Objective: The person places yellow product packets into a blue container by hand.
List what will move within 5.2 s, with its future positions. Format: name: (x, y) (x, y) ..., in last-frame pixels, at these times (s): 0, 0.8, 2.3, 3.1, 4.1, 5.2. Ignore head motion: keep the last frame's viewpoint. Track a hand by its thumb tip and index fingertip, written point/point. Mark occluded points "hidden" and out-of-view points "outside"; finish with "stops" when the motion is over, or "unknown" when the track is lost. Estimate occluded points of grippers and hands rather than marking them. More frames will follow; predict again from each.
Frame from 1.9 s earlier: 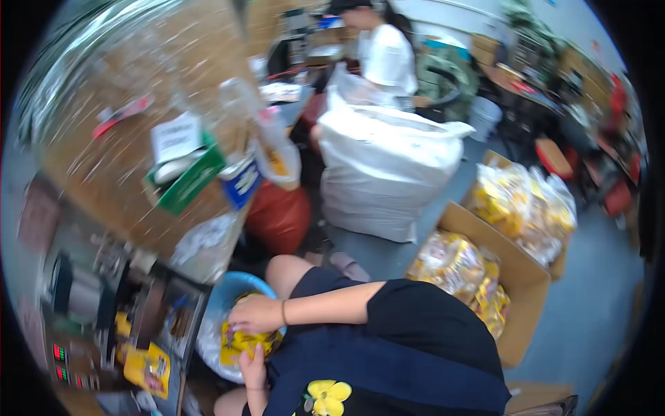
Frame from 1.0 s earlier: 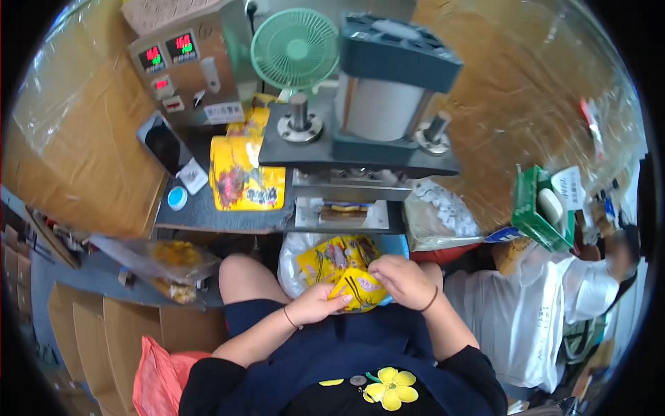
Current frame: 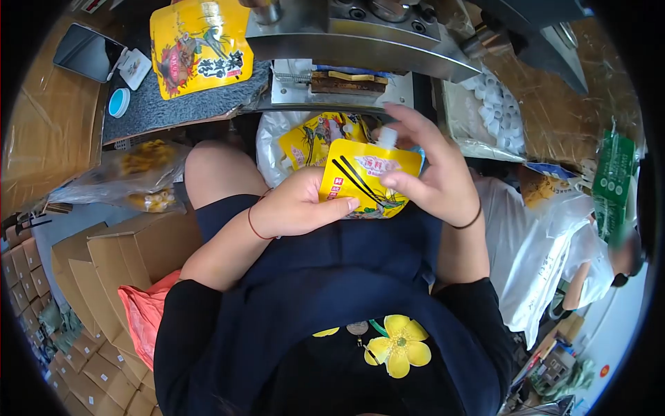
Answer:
yellow printed pouch: (369, 183) (371, 178) (343, 126) (343, 126) hidden hidden
yellow printed pouch: (202, 48) (202, 48) (194, 63) (383, 180) (348, 136) (314, 151)
yellow printed pouch: hidden hidden hidden (188, 65) (188, 65) (368, 196)
white plastic spout: (387, 138) (394, 120) hidden hidden hidden hidden
white plastic spout: hidden hidden (498, 128) (413, 145) hidden hidden
left hand: (355, 203)/(370, 192) (364, 194)/(378, 184) (235, 95)/(203, 58) (369, 188)/(376, 181) (343, 134)/(350, 115) (368, 200)/(378, 189)
right hand: (384, 173)/(388, 115) (413, 159)/(410, 109) (498, 120)/(502, 115) (420, 145)/(426, 142) (424, 143)/(419, 148) (437, 117)/(431, 103)

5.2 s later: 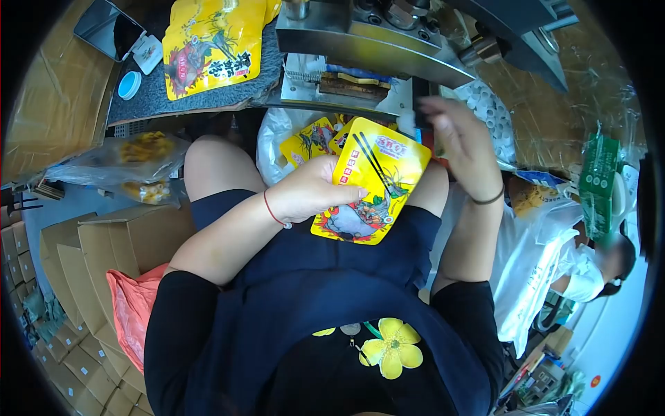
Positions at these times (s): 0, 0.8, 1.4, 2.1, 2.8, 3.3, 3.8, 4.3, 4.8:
yellow printed pouch: (370, 183) (255, 174) (270, 172) (377, 184) (340, 144) (340, 144) (340, 144) hidden hidden
yellow printed pouch: (213, 48) (213, 48) (213, 48) (213, 48) (213, 48) (280, 107) (375, 179) (353, 135) (354, 138)
yellow printed pouch: hidden hidden hidden hidden hidden (211, 43) (211, 43) (211, 43) (239, 96)
left hand: (368, 192)/(377, 184) (236, 176)/(249, 159) (248, 171)/(265, 158) (357, 184)/(367, 184) (312, 106)/(294, 84) (257, 123)/(263, 115) (360, 179)/(370, 179) (345, 127)/(350, 110) (237, 112)/(237, 90)
right hand: (435, 117)/(430, 106) (384, 170)/(379, 166) (367, 170)/(364, 166) (396, 138)/(395, 128) (456, 108)/(462, 100) (477, 107)/(481, 101) (421, 146)/(419, 136) (432, 152)/(442, 128) (437, 152)/(440, 123)

